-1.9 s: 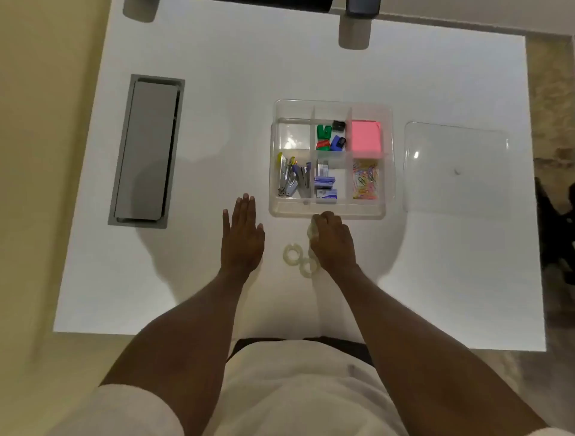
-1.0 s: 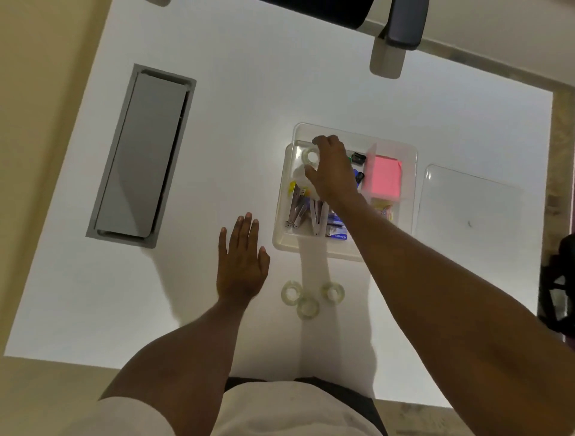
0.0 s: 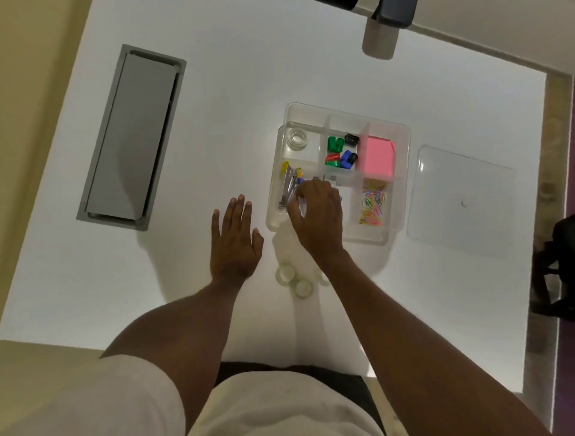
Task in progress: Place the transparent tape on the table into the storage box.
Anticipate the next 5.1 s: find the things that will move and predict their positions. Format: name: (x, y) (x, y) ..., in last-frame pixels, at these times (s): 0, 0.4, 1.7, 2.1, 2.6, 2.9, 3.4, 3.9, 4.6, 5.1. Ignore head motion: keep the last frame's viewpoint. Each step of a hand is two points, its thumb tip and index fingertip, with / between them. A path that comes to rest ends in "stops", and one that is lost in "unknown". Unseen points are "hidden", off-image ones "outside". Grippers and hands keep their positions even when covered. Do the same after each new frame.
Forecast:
transparent tape roll: (323, 276) (323, 276) (305, 138) (308, 140) stops
transparent tape roll: (304, 288) (304, 288) (304, 288) (304, 288) (304, 288) (304, 288) (304, 280) (315, 167) (305, 147) (311, 150)
right hand: (297, 203)/(300, 201) (323, 290)/(322, 256) (311, 146)/(308, 128) (317, 148)/(309, 128) (300, 218)/(301, 208) (286, 288)/(303, 257) (297, 286)/(308, 265) (306, 178)/(315, 158) (303, 146)/(319, 128) (296, 178)/(303, 173)

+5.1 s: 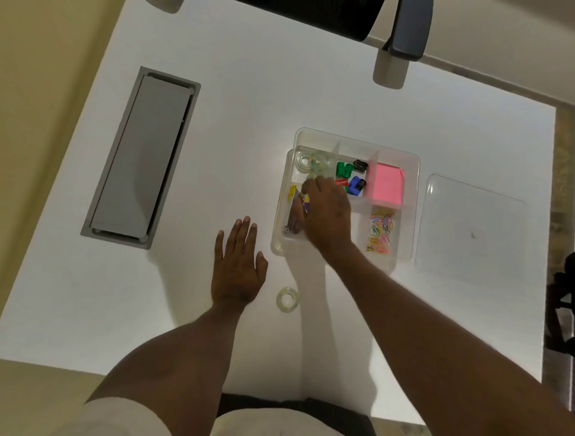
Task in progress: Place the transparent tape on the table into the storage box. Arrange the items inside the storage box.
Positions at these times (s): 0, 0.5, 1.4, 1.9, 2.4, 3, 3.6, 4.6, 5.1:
transparent tape roll: (287, 299) (280, 290) (310, 171) (301, 157) (302, 169) (304, 169) hidden hidden hidden
left hand: (259, 252)/(252, 225) (259, 246)/(249, 219) (257, 246)/(248, 220) (257, 247)/(249, 220) (257, 246)/(249, 220) (261, 212)/(261, 197) (301, 157)/(297, 149) (305, 155)/(303, 155) (302, 161)/(298, 152)
right hand: (301, 197)/(308, 192) (270, 306)/(279, 275) (304, 187)/(313, 159) (300, 169)/(305, 146) (309, 168)/(310, 159) (319, 206)/(321, 193) (333, 176)/(328, 168) (323, 169)/(322, 160) (332, 176)/(329, 164)

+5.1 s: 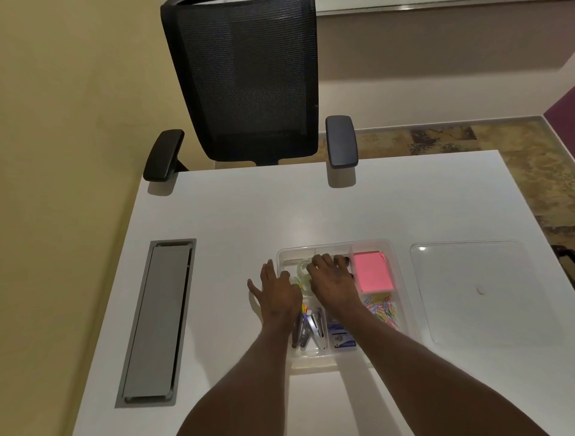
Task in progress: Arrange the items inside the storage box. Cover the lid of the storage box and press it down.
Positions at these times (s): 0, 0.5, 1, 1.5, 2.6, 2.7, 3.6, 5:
left hand: (292, 282)/(288, 272) (295, 282)/(292, 279) (300, 282)/(298, 285) (298, 274)/(300, 264) (302, 283)/(303, 280) (302, 284)/(302, 277) (312, 356)/(310, 335) (450, 311)/(432, 295)
right hand: (322, 287)/(317, 276) (317, 288)/(312, 275) (316, 288)/(314, 284) (316, 308)/(315, 290) (314, 307)/(313, 290) (316, 319)/(316, 294) (349, 368)/(348, 341) (522, 301)/(523, 285)

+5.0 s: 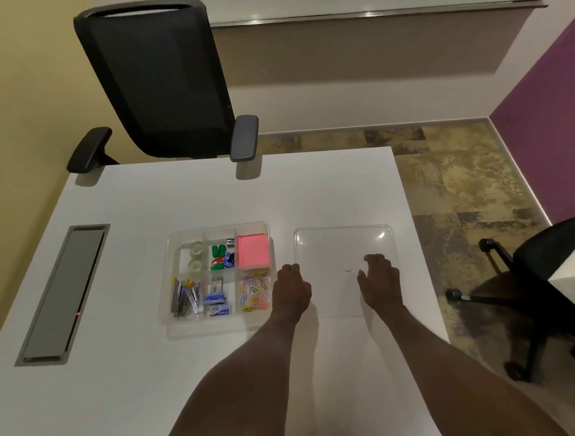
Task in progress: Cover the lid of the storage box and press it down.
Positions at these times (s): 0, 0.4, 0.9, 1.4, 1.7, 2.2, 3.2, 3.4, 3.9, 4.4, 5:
clear plastic box lid: (347, 269) (347, 269) (350, 276) (313, 252) (251, 244) (190, 254) (212, 269) (215, 270) (219, 269) stops
left hand: (302, 282)/(297, 270) (301, 273)/(291, 267) (293, 266)/(290, 258) (236, 254)/(245, 243) (165, 252)/(173, 242) (107, 273)/(114, 262) (153, 275)/(152, 274) (159, 273)/(158, 272) (163, 271)/(162, 269) (165, 269)/(165, 269) (184, 245)/(171, 230)
right hand: (364, 274)/(370, 261) (383, 263)/(399, 256) (403, 265)/(407, 264) (371, 252)/(372, 252) (323, 241)/(321, 241) (262, 244)/(267, 237) (259, 259)/(266, 258) (262, 257)/(267, 257) (266, 257)/(272, 256) (267, 257)/(273, 256) (244, 242)/(255, 219)

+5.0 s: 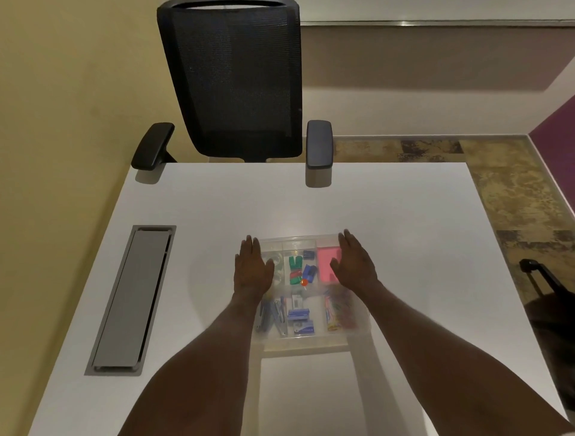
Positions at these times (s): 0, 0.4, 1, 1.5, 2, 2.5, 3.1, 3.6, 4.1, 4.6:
clear plastic box lid: (304, 282) (303, 283) (304, 284) (303, 286) (303, 286) (303, 287) (303, 292) (302, 289) (302, 272) (302, 259)
left hand: (269, 256)/(252, 238) (274, 259)/(253, 238) (298, 271)/(286, 247) (299, 273)/(286, 248) (280, 297)/(273, 272) (280, 297)/(272, 273) (305, 346)/(290, 308) (297, 342)/(290, 303) (299, 322)/(291, 286) (299, 305)/(290, 271)
right hand: (333, 257)/(343, 233) (336, 255)/(341, 234) (340, 286)/(346, 264) (335, 298)/(345, 276) (336, 297)/(346, 277) (337, 297)/(345, 276) (299, 348)/(308, 312) (306, 342)/(308, 307) (304, 322)/(307, 289) (302, 307)/(307, 275)

